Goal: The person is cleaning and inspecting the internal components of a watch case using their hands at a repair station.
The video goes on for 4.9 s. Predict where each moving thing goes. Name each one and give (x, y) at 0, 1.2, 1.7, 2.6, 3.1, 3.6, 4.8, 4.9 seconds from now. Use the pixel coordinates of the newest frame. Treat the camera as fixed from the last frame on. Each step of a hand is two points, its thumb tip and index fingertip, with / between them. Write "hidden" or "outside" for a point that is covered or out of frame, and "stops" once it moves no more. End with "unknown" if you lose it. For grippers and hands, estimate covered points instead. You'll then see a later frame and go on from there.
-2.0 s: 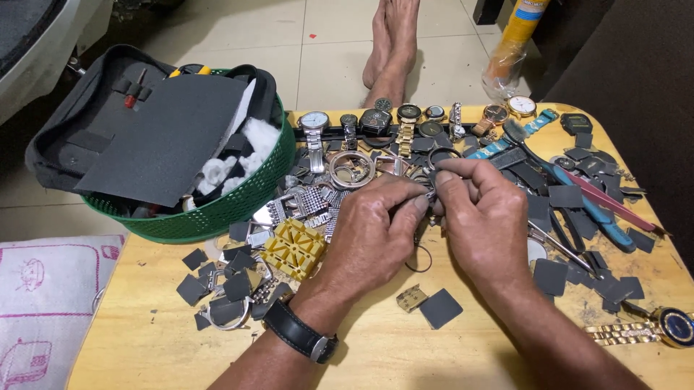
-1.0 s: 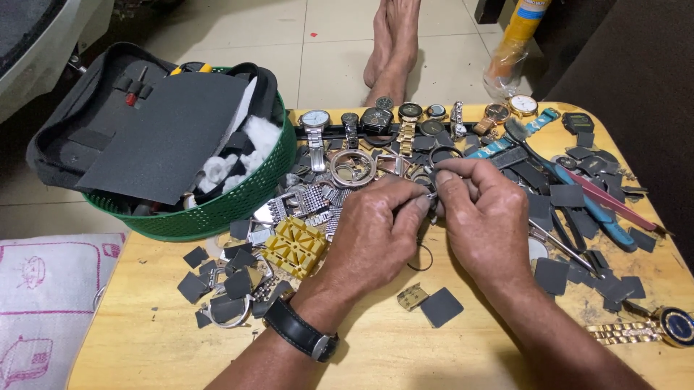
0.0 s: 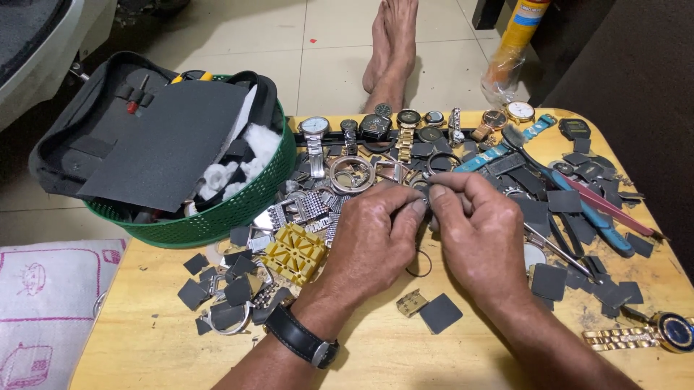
left hand: (415, 207)/(426, 206) (403, 196)/(419, 199) (419, 205)/(432, 208) (419, 207)/(432, 205) (410, 201)/(428, 207) (414, 201)/(428, 210) (407, 197)/(426, 199) (405, 196)/(426, 197)

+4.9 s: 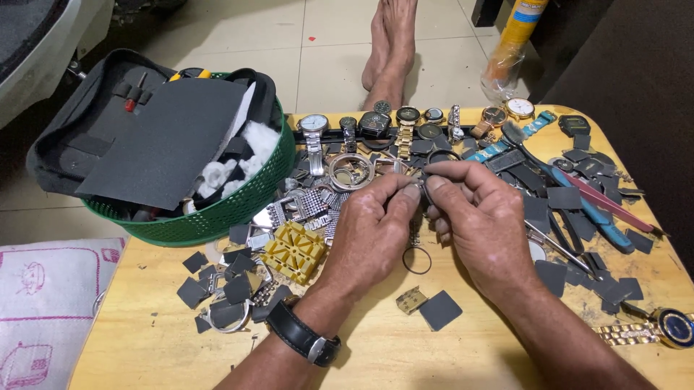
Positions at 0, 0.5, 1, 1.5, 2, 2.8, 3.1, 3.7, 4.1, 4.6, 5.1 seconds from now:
left hand: (405, 192)/(426, 193) (407, 195)/(426, 192) (403, 193)/(419, 193) (398, 191)/(416, 193) (412, 202)/(424, 206) (416, 200)/(430, 205) (412, 201)/(428, 205) (412, 199)/(429, 209) (402, 193)/(423, 201) (406, 195)/(425, 206) (410, 197)/(429, 211)

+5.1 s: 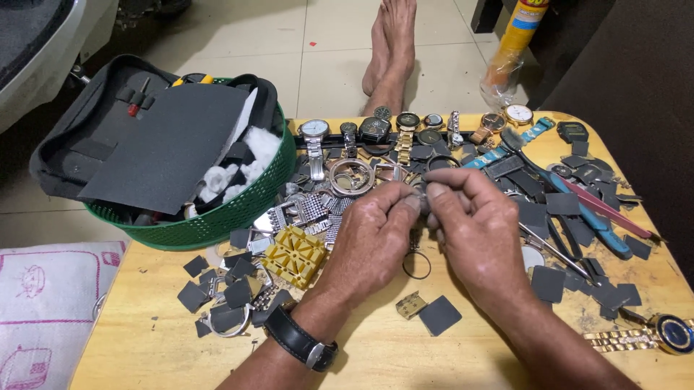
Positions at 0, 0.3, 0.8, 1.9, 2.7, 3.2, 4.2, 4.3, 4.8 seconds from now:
silver metal watch case: (424, 199) (433, 195) (435, 188) (423, 197) (421, 197) (420, 195) (414, 199) (413, 198) (426, 205)
small dark sandpaper piece: hidden (425, 195) (416, 189) (413, 196) (412, 196) (409, 192) hidden hidden (421, 197)
left hand: (410, 202)/(429, 215) (416, 204)/(433, 218) (405, 190)/(423, 203) (395, 191)/(420, 205) (396, 188)/(417, 206) (390, 182)/(413, 200) (399, 184)/(410, 189) (396, 182)/(407, 178) (410, 191)/(420, 190)
right hand: (439, 193)/(429, 178) (441, 183)/(437, 168) (453, 181)/(448, 168) (437, 186)/(432, 175) (433, 188)/(428, 177) (435, 183)/(428, 171) (434, 188)/(430, 169) (434, 190)/(430, 171) (435, 182)/(432, 169)

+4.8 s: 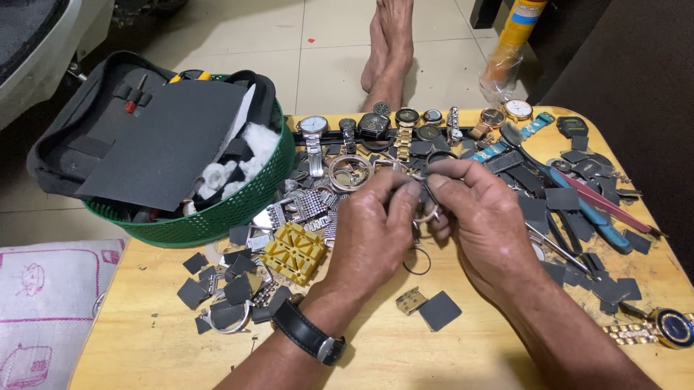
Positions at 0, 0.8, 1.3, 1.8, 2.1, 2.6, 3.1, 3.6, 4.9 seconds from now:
left hand: (409, 188)/(419, 187) (415, 187)/(422, 192) (415, 188)/(424, 193) (407, 182)/(416, 185) (412, 186)/(420, 189) (419, 197)/(424, 194) (407, 189)/(413, 181) (423, 200)/(429, 201) (406, 195)/(408, 199)

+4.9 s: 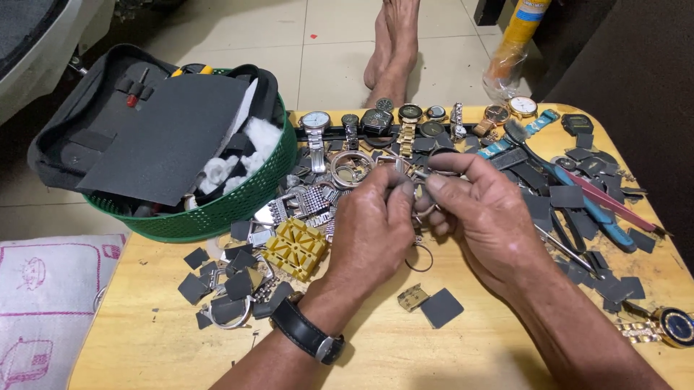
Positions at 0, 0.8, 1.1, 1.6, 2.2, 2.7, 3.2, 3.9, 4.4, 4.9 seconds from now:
silver metal watch case: (423, 196) (427, 195) (422, 195) (439, 207) (429, 197) (437, 203) (436, 201) (431, 204) (418, 198) (424, 197)
small dark sandpaper piece: (416, 190) (419, 188) (425, 191) (434, 198) (421, 188) (432, 194) (432, 196) (425, 194) (412, 189) (416, 190)
left hand: (409, 192)/(411, 196) (415, 190)/(420, 197) (410, 188)/(416, 187) (428, 196)/(433, 200) (417, 189)/(423, 192) (427, 194)/(429, 203) (426, 193)/(427, 199) (421, 193)/(425, 198) (405, 187)/(408, 182) (411, 192)/(420, 193)
right hand: (436, 186)/(432, 160) (444, 177)/(440, 157) (441, 182)/(433, 162) (449, 175)/(435, 167) (447, 181)/(436, 165) (452, 174)/(439, 161) (451, 175)/(438, 161) (440, 182)/(430, 168) (434, 193)/(429, 163) (440, 183)/(437, 161)

